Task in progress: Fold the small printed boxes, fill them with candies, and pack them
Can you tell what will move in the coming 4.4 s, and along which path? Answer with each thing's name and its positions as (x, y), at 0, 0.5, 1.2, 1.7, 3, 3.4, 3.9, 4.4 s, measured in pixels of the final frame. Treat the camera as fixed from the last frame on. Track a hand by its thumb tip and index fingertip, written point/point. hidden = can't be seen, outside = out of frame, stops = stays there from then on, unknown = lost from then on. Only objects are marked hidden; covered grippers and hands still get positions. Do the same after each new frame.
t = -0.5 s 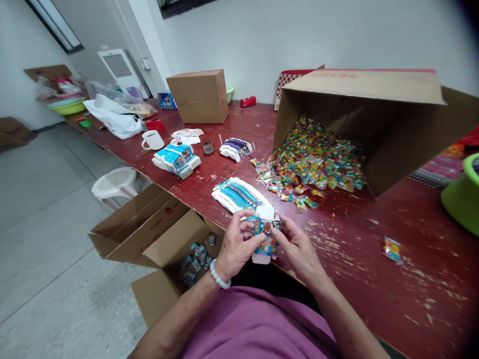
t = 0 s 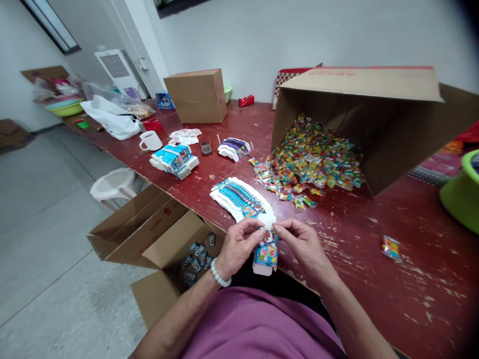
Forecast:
colorful wrapped candy: (308, 202) (308, 202) (308, 202) (311, 203) (282, 235) (283, 233) (281, 238) hidden
left hand: (267, 233)/(265, 230) (261, 225)/(273, 232) (264, 222)/(280, 233) (275, 233)/(274, 225) (276, 272)/(283, 248) (275, 269)/(283, 247) (275, 265)/(282, 241) (261, 226)/(275, 230)
right hand: (274, 227)/(274, 229) (273, 232)/(273, 234) (273, 233)/(269, 236) (308, 203)/(308, 198) (288, 228)/(290, 230) (291, 228)/(293, 229) (289, 234)/(286, 235) (289, 227)/(286, 224)

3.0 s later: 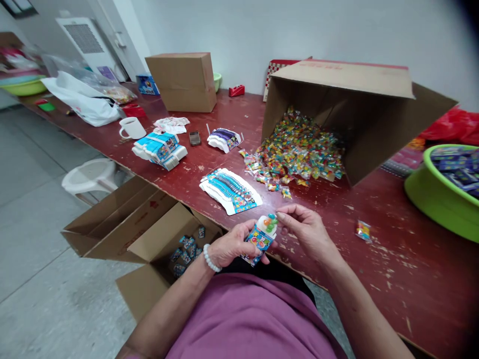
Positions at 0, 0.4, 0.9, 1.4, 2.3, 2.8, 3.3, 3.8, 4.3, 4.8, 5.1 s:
small blue printed box: (259, 240) (259, 240) (260, 235) (250, 234) (250, 238) (250, 234) (251, 233) hidden hidden hidden hidden
small blue printed box: (244, 202) (244, 202) (244, 202) (244, 202) (244, 202) (244, 202) (244, 202) (244, 202) (244, 202) (252, 232) (245, 224)
left hand: (264, 255)/(271, 234) (263, 253)/(271, 232) (263, 249)/(270, 228) (250, 213)/(264, 218) (251, 212)/(264, 212) (257, 211)/(268, 212) (251, 210)/(258, 210) (192, 216)/(189, 209) (239, 202)/(240, 190) (259, 234)/(270, 247) (255, 225)/(263, 227)
right hand: (276, 215)/(278, 217) (279, 214)/(280, 216) (277, 220)/(274, 222) (277, 214)/(274, 212) (259, 226)/(255, 227) (260, 221)/(258, 223) (249, 242)/(250, 212) (250, 205)/(257, 192) (258, 199)/(261, 203) (258, 209)/(257, 201) (252, 215)/(247, 207)

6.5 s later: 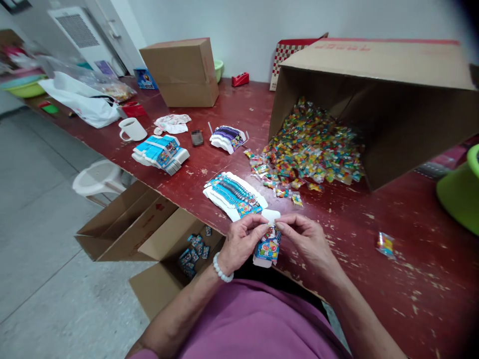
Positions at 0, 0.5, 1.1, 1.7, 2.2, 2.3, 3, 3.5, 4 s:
small blue printed box: (267, 244) (263, 246) (264, 243) (265, 237) (260, 225) (262, 227) (266, 235) (265, 240) (265, 239)
colorful wrapped candy: (296, 198) (296, 198) (296, 198) (297, 197) (291, 231) (287, 229) hidden hidden hidden
left hand: (270, 228)/(268, 226) (260, 217)/(277, 223) (265, 216)/(280, 220) (276, 234)/(270, 222) (261, 216)/(249, 205) (264, 223)/(250, 213) (271, 220)/(277, 221) (269, 221)/(273, 220) (265, 214)/(277, 215)
right hand: (278, 223)/(276, 224) (276, 229)/(275, 232) (275, 227)/(274, 231) (296, 199)/(303, 198) (291, 230)/(287, 231) (288, 231)/(285, 228) (290, 223)/(287, 214) (277, 226)/(275, 221) (273, 227)/(271, 228)

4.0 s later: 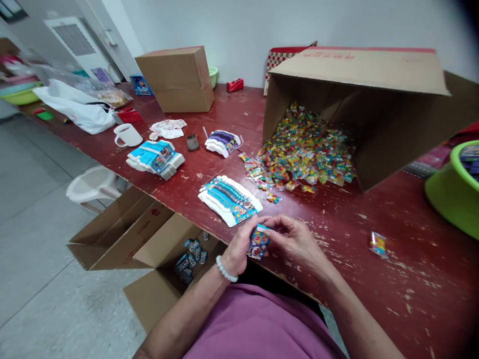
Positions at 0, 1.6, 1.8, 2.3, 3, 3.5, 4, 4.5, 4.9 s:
small blue printed box: (244, 211) (244, 210) (240, 210) (239, 248) (244, 239) (250, 237) (247, 247) (246, 243) (249, 241)
left hand: (258, 217)/(270, 217) (180, 234)/(178, 228) (193, 228)/(191, 219) (243, 257)/(259, 260) (262, 243)/(263, 240) (254, 231)/(249, 217) (254, 228)/(250, 224) (243, 215)/(262, 222) (247, 216)/(265, 220)
right hand: (265, 230)/(265, 231) (243, 212)/(255, 198) (248, 210)/(255, 205) (253, 222)/(248, 222) (254, 230)/(249, 233) (258, 223)/(259, 218) (258, 225)/(259, 220) (255, 227)/(258, 233) (258, 223)/(257, 226)

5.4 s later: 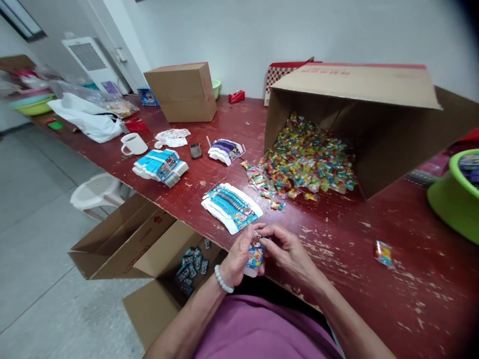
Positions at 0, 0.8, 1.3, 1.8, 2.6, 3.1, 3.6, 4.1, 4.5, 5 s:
small blue printed box: (254, 252) (239, 236) (249, 239) (253, 243) (259, 249) (256, 251) (255, 253) (254, 253) (250, 252) (234, 254)
colorful wrapped candy: (277, 205) (272, 217) (271, 239) (274, 231) hidden hidden hidden hidden hidden hidden
left hand: (250, 223)/(265, 224) (247, 227)/(242, 218) (255, 239)/(251, 228) (243, 251)/(262, 241) (263, 238)/(268, 229) (257, 232)/(263, 230) (256, 227)/(266, 226) (253, 225)/(269, 229) (254, 229)/(266, 231) (233, 231)/(238, 229)
right hand: (262, 239)/(257, 239) (272, 220)/(277, 221) (271, 239)/(269, 237) (275, 232)/(273, 223) (279, 233)/(273, 223) (268, 238)/(267, 239) (266, 241)/(263, 243) (257, 238)/(259, 240) (258, 241)/(254, 242) (236, 270)/(231, 236)

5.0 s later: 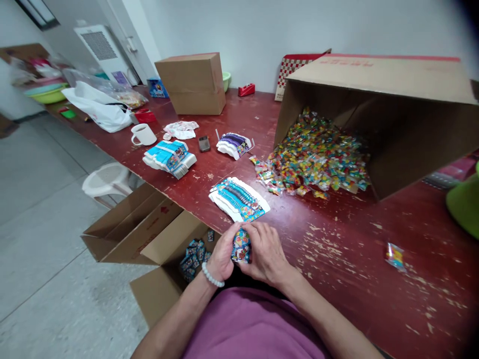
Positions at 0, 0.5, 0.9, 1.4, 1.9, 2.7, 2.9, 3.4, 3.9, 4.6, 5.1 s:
small blue printed box: (252, 210) (251, 211) (247, 221) (261, 248) (267, 229) (264, 245) (263, 247) (263, 245) (261, 243) (249, 229) (259, 225)
colorful wrapped candy: hidden hidden hidden hidden (276, 188) (276, 188) (276, 188) (276, 188) (276, 188) (276, 190) (281, 227)
left hand: (242, 224)/(246, 223) (197, 232)/(199, 229) (241, 222)/(242, 210) (267, 257)/(276, 253) (273, 240)/(271, 227) (266, 228)/(264, 225) (263, 226)/(263, 221) (261, 219)/(276, 222) (260, 220)/(274, 220) (260, 232)/(253, 217) (256, 222)/(244, 215)
right hand: (242, 262)/(239, 228) (256, 211)/(266, 203) (266, 211)/(268, 214) (272, 220)/(267, 213) (273, 226)/(268, 227) (273, 226)/(274, 220) (273, 227)/(273, 229) (268, 227)/(269, 230) (269, 232)/(269, 239) (275, 195)/(277, 193) (287, 230)/(283, 231)

